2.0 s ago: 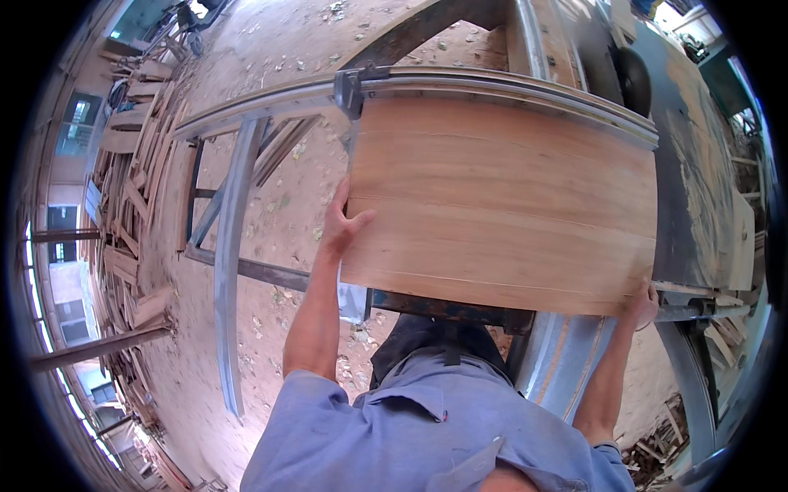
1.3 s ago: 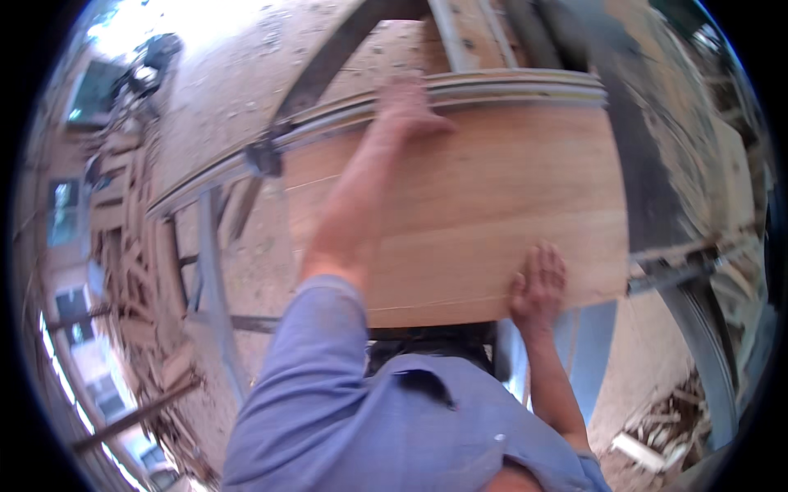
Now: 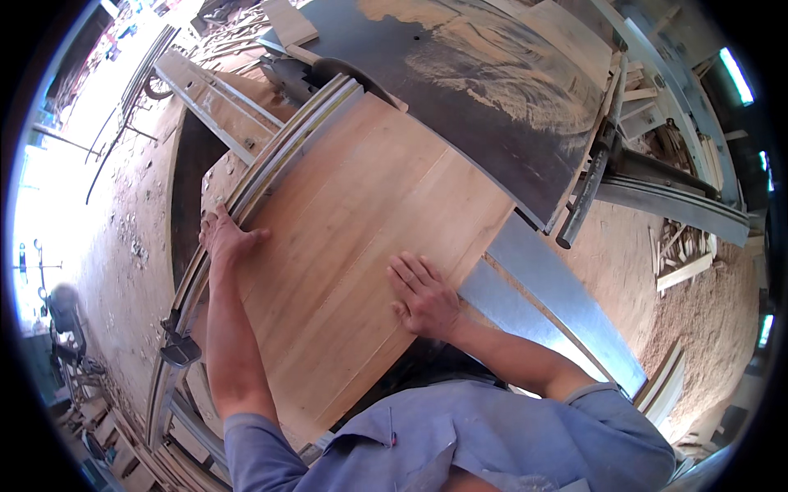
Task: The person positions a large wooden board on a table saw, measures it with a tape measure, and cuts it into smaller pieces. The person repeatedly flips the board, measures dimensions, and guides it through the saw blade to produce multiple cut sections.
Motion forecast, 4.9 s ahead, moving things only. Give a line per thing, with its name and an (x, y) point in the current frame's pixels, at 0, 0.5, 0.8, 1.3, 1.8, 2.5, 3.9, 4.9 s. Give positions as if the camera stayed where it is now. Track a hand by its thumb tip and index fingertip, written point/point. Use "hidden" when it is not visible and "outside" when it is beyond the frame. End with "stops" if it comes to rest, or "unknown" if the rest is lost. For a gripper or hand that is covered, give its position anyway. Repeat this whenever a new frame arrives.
glued wooden board: (345, 252) (319, 220) (303, 207) (285, 187) (294, 203) (349, 260) (427, 373) (440, 367)
yellow tape measure: hidden hidden hidden hidden hidden hidden (579, 413) (591, 333)
sliding saw carriage with metal fence: (273, 157) (243, 125) (235, 107) (218, 103) (224, 120) (261, 224) (299, 307) (299, 307)
left hand: (261, 237)/(218, 205) (223, 199)/(189, 170) (206, 179)/(178, 153) (193, 161)/(171, 140) (210, 177)/(182, 152) (402, 363)/(363, 336) (486, 470)/(482, 458) (320, 483)/(305, 480)
right hand: (399, 304)/(393, 271) (337, 258)/(332, 222) unknown

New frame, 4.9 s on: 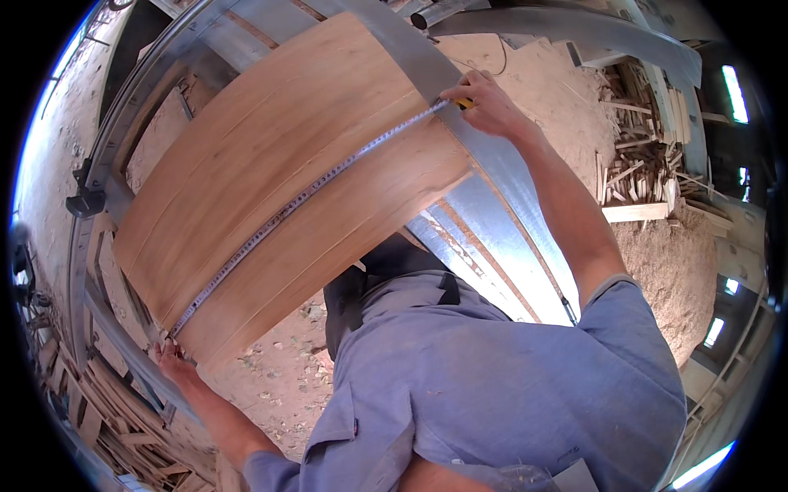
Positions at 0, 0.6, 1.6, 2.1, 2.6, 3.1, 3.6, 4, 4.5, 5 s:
glued wooden board: (289, 184) (289, 184) (293, 182) (273, 186) (246, 212) (166, 352) hidden hidden hidden hidden
glued wooden board: (611, 314) (611, 314) (611, 314) (611, 314) (611, 314) (611, 314) (611, 314) (611, 314) (568, 363) (577, 364)
yellow tape measure: (463, 102) (464, 91) (444, 109) (524, 180) (532, 189) stops
left hand: (169, 341)/(158, 338) (166, 336)/(157, 337) (167, 340)/(166, 335) (183, 314)/(199, 317) (169, 367)/(188, 364) (145, 406)/(145, 404) (194, 336)/(182, 326) (526, 380)/(532, 358) (527, 394)/(527, 375) (517, 389)/(514, 385)
right hand: (473, 108)/(446, 95) (472, 102)/(444, 90) (448, 121)/(430, 101) (519, 178)/(526, 154) (401, 161)/(414, 140) (238, 392)/(232, 378) (401, 382)/(403, 367) (506, 424)/(506, 420) (537, 423)/(536, 424) (502, 417)/(505, 417)

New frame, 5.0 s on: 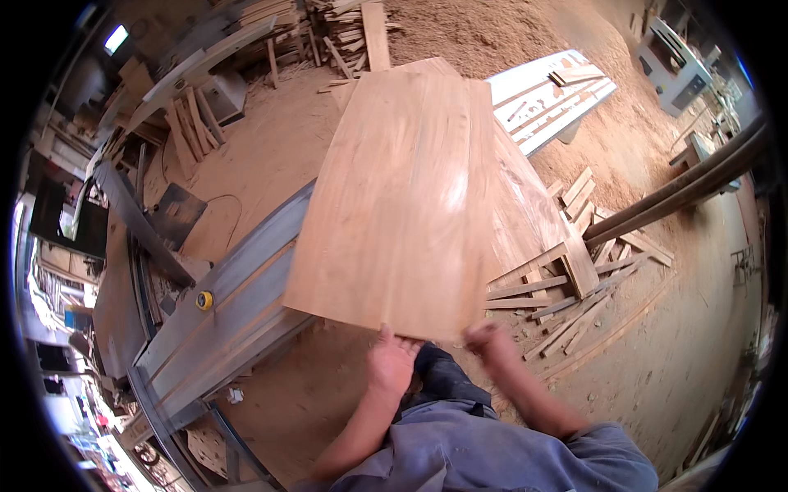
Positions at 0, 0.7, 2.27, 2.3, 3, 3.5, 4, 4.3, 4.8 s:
glued wooden board: (400, 197) (242, 400) (179, 426) (182, 424) (198, 428) (182, 426) (160, 432) (190, 431) (165, 423)
left hand: (383, 330)/(393, 323) (262, 465)/(267, 458) (263, 469)/(251, 471) (257, 466)/(245, 465) (234, 461)/(220, 455) (238, 466)/(224, 458) (224, 457)/(212, 456) (173, 438)/(165, 447) (171, 440)/(168, 448)
right hand: (470, 334)/(474, 329) (329, 313)/(327, 295) (169, 320)/(171, 313) (168, 318)/(171, 311) (159, 321)/(165, 315) (161, 326)/(167, 321) (179, 388)/(171, 388) (177, 393)/(169, 388) (167, 381)/(159, 376)

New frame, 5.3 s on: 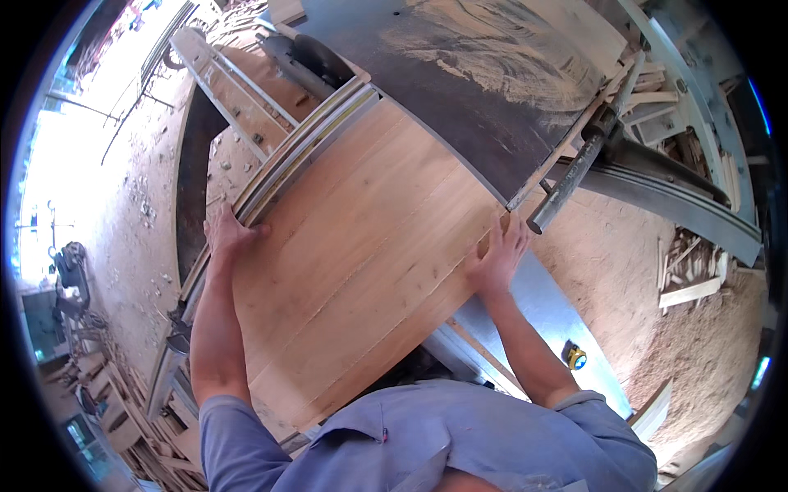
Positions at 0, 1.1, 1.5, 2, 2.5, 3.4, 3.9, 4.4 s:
glued wooden board: (357, 252) (310, 191) (278, 155) (251, 133) (243, 147) (288, 276) (323, 305) (333, 343)
sliding saw carriage with metal fence: (289, 154) (255, 111) (237, 87) (218, 74) (218, 86) (250, 208) stops
left hand: (265, 232)/(229, 206) (221, 174)/(199, 157) (201, 141)/(185, 129) (192, 119)/(180, 110) (196, 128)/(179, 115) (255, 347)/(229, 356) (283, 373)/(261, 380) (292, 393)/(299, 394)
right hand: (476, 246)/(491, 221) (345, 224)/(350, 186) (300, 173)/(306, 139) (275, 139)/(278, 110) (289, 151)/(290, 120) (398, 240)/(392, 210) (420, 354)/(417, 341) (433, 357)/(424, 339)

